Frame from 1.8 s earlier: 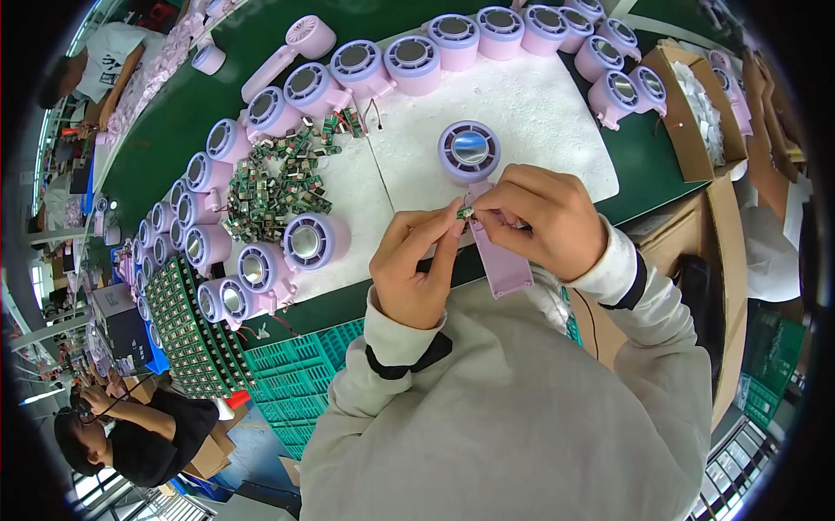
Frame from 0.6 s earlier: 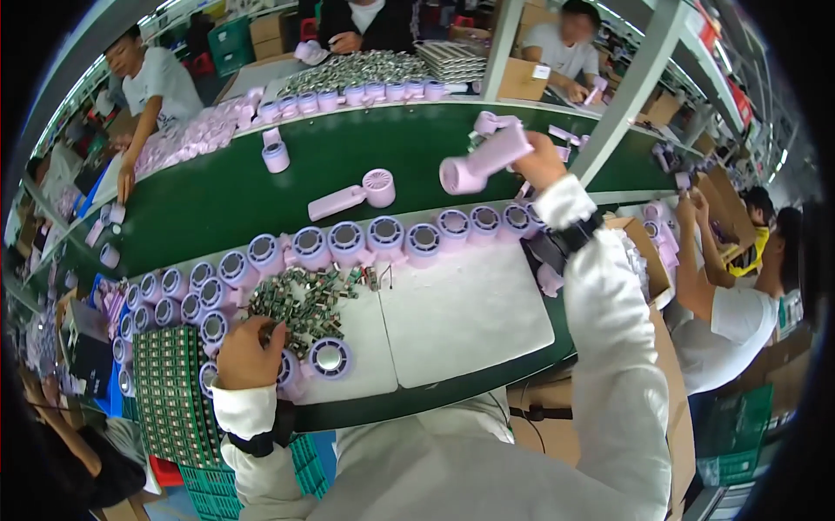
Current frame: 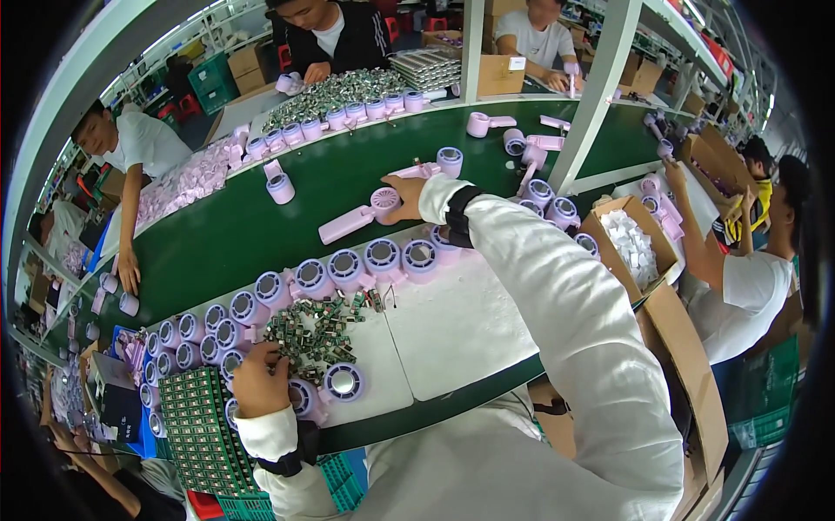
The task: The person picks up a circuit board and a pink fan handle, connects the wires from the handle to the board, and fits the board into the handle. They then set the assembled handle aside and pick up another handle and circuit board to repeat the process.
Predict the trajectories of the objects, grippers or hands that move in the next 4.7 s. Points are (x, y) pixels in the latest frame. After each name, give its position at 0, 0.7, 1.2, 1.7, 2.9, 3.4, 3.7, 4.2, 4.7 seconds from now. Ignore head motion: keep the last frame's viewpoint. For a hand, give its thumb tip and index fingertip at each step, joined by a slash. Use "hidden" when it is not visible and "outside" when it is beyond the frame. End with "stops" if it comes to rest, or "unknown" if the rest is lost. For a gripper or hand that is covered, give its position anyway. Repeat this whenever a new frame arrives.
pink fan handle with purple head: (365, 215) (432, 267) (496, 330) (492, 325) (502, 330) (491, 336) (491, 337) (493, 345) (493, 347)
small green circuit board: hidden (379, 405) (440, 388) (442, 364) (477, 378) (451, 363) (444, 351) (459, 355) (462, 355)
left hand: (286, 362)/(276, 349) (366, 407)/(373, 386) (429, 403)/(438, 385) (431, 383)/(436, 363) (464, 390)/(479, 369) (456, 379)/(456, 356) (447, 367)/(442, 346) (457, 368)/(455, 346) (456, 369)/(457, 349)
right hand: (386, 226)/(385, 195) (476, 253)/(452, 210) (517, 329)/(496, 294) (511, 320)/(503, 271) (490, 352)/(479, 335) (478, 349)/(473, 339) (479, 355)/(471, 348) (481, 359)/(476, 349) (482, 360)/(476, 354)

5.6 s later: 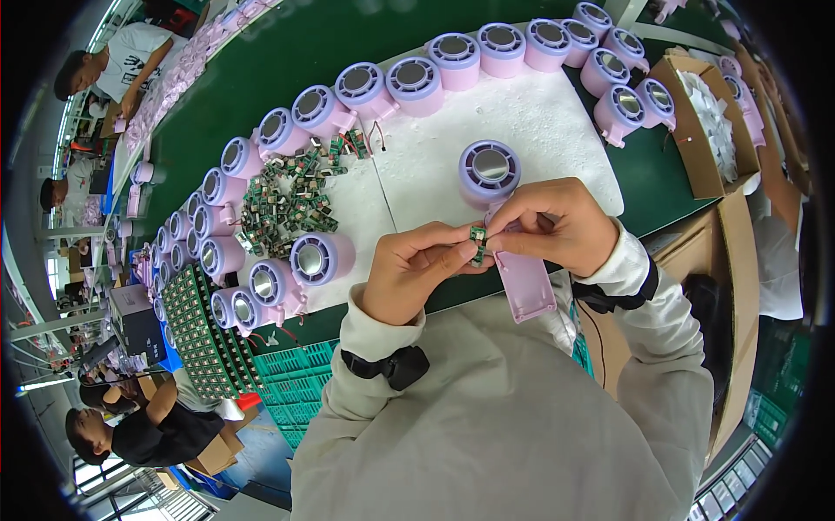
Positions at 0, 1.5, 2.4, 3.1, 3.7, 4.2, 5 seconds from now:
small green circuit board: (479, 238) (469, 213) (479, 219) (485, 241) (490, 246) stops
left hand: (460, 253)/(475, 231) (464, 230)/(468, 205) (469, 236)/(473, 209) (470, 256)/(482, 231) (474, 263)/(488, 239) stops

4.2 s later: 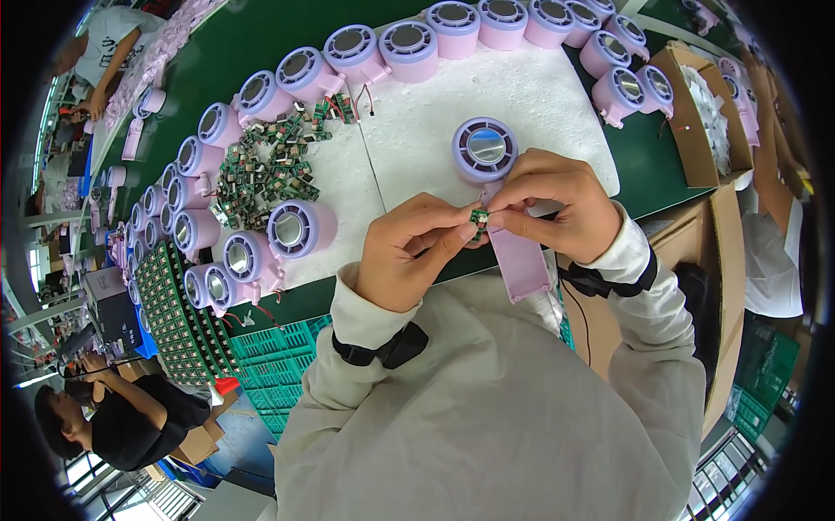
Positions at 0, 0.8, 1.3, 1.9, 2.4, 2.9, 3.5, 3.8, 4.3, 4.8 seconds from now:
pink fan handle with purple head: (502, 208) (502, 210) (504, 211) (501, 208) (549, 163) outside outside stops
small green circuit board: (479, 218) (483, 221) (486, 223) (481, 220) (506, 129) hidden hidden hidden hidden hidden
pink fan handle with purple head: hidden hidden hidden hidden (179, 50) (179, 50) (179, 50) (179, 50) (204, 36) (128, 52)
left hand: (464, 236)/(478, 212) (467, 238)/(481, 215) (469, 236)/(484, 216) (467, 239)/(480, 214) (233, 207)/(210, 180) (261, 231)/(255, 225) (251, 226)/(247, 215) (266, 232)/(255, 229) (251, 210)/(231, 189) (256, 223)/(243, 192)
right hand: (501, 223)/(492, 208) (507, 223)/(497, 211) (510, 223)/(502, 211) (504, 223)/(500, 210) (542, 123)/(526, 104) outside outside (243, 14)/outside (229, 38)/(227, 14) (197, 11)/outside

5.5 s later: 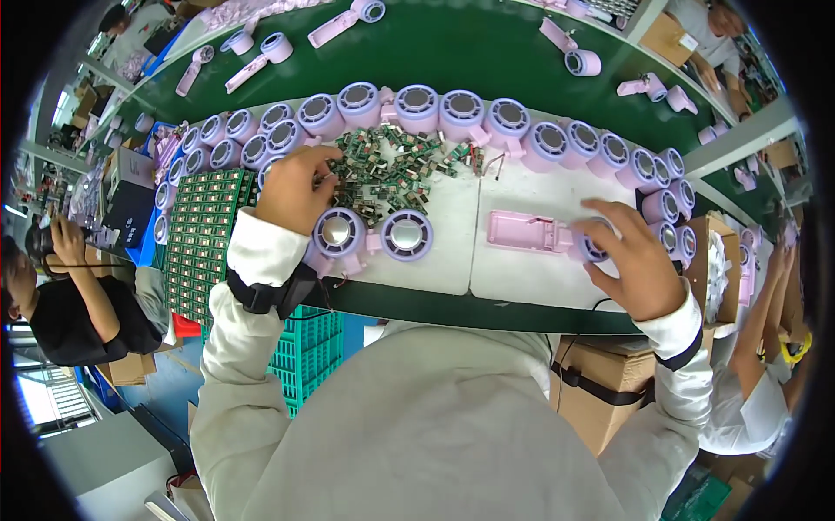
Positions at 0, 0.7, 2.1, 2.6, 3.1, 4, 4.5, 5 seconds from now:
pink fan handle with purple head: (555, 236) (562, 263) (549, 276) (557, 279) (548, 272) (547, 273) (547, 282) (544, 282)
small green circuit board: hidden (507, 250) (505, 257) (533, 263) (521, 252) (516, 258) (522, 263) (523, 263)
left hand: (328, 182)/(335, 157) (485, 261)/(512, 245) (506, 271)/(514, 244) (518, 274)/(538, 252) (515, 270)/(524, 244) (511, 270)/(520, 248) (516, 275)/(524, 253) (519, 277)/(527, 254)
right hand: (604, 265)/(583, 238) (566, 274)/(556, 245) (538, 280)/(543, 267) (548, 279)/(554, 269) (553, 278)/(555, 262) (541, 296)/(543, 281) (545, 286)/(552, 270) (544, 292)/(549, 284)

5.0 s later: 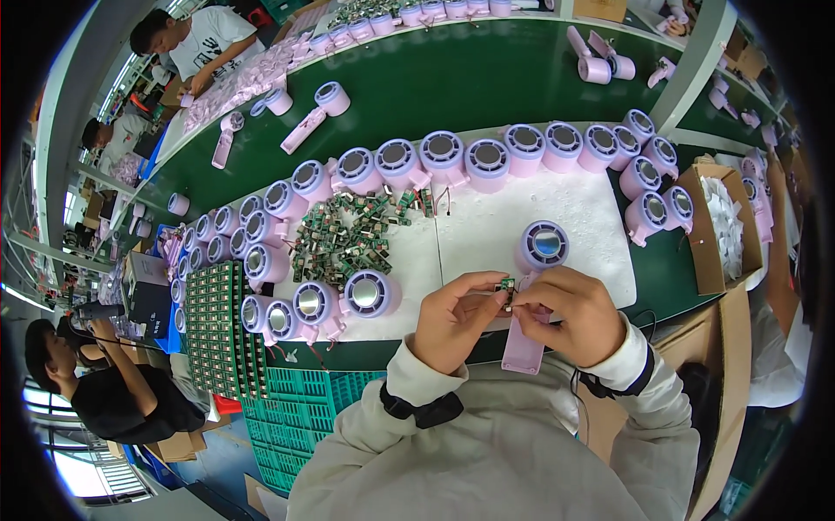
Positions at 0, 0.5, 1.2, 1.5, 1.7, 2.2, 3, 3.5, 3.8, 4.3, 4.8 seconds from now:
pink fan handle with purple head: (532, 298) (526, 299) (538, 296) (550, 291) (554, 290) (550, 101) (513, 93) stops
small green circuit board: (506, 285) (505, 288) (522, 291) (531, 279) (538, 285) (517, 71) hidden hidden (494, 81) stops
pink fan handle with purple head: (317, 115) (317, 115) (317, 115) (317, 115) (317, 115) (317, 115) (390, 90) (346, 98) (520, 282) (539, 282) (531, 287)
small green circuit board: hidden hidden hidden hidden hidden hidden (502, 338) (481, 304) (482, 320) (526, 339) (512, 334)
left hand: (499, 301)/(504, 276) (496, 302)/(501, 278) (505, 309)/(512, 283) (513, 304)/(519, 279) (497, 316)/(502, 273) (371, 239)/(370, 220) (483, 358)/(485, 334) (473, 322)/(481, 293) (471, 339)/(481, 310) (502, 343)/(522, 325) (501, 344)/(518, 321)
right hand: (525, 311)/(526, 302) (530, 297)/(536, 288) (535, 301)/(536, 292) (535, 299)/(539, 289) (545, 292)/(546, 281) (553, 71)/(531, 69) (415, 82)/(406, 60) (483, 82)/(462, 33) (591, 270)/(578, 220) (541, 309)/(520, 282) (524, 305)/(522, 287)

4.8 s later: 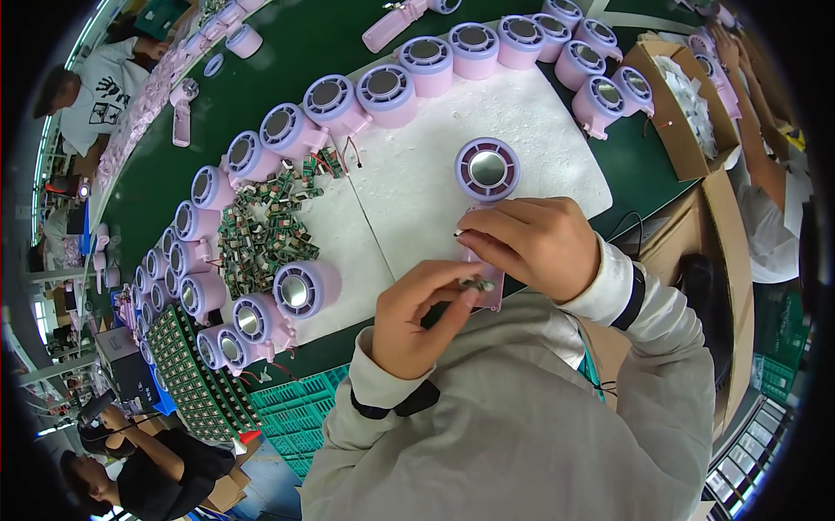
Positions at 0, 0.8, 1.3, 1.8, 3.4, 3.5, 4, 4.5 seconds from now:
pink fan handle with purple head: (484, 221) (497, 238) (499, 248) (496, 246) (495, 239) (496, 239) (500, 243) (502, 248)
small green circuit board: (478, 284) (452, 237) (457, 253) (460, 254) (464, 244) (464, 243) (471, 247) (472, 251)
left hand: (469, 298)/(480, 267) (446, 260)/(444, 226) (446, 274)/(450, 244) (453, 276)/(458, 247) (456, 263)/(451, 235) (456, 263)/(451, 235) (462, 267)/(460, 239) (461, 269)/(461, 244)
right hand: (481, 245)/(473, 226) (484, 245)/(476, 227) (488, 254)/(481, 240) (487, 262)/(480, 244) (497, 248)/(488, 232) (497, 248)/(488, 233) (501, 245)/(493, 232) (502, 251)/(494, 241)

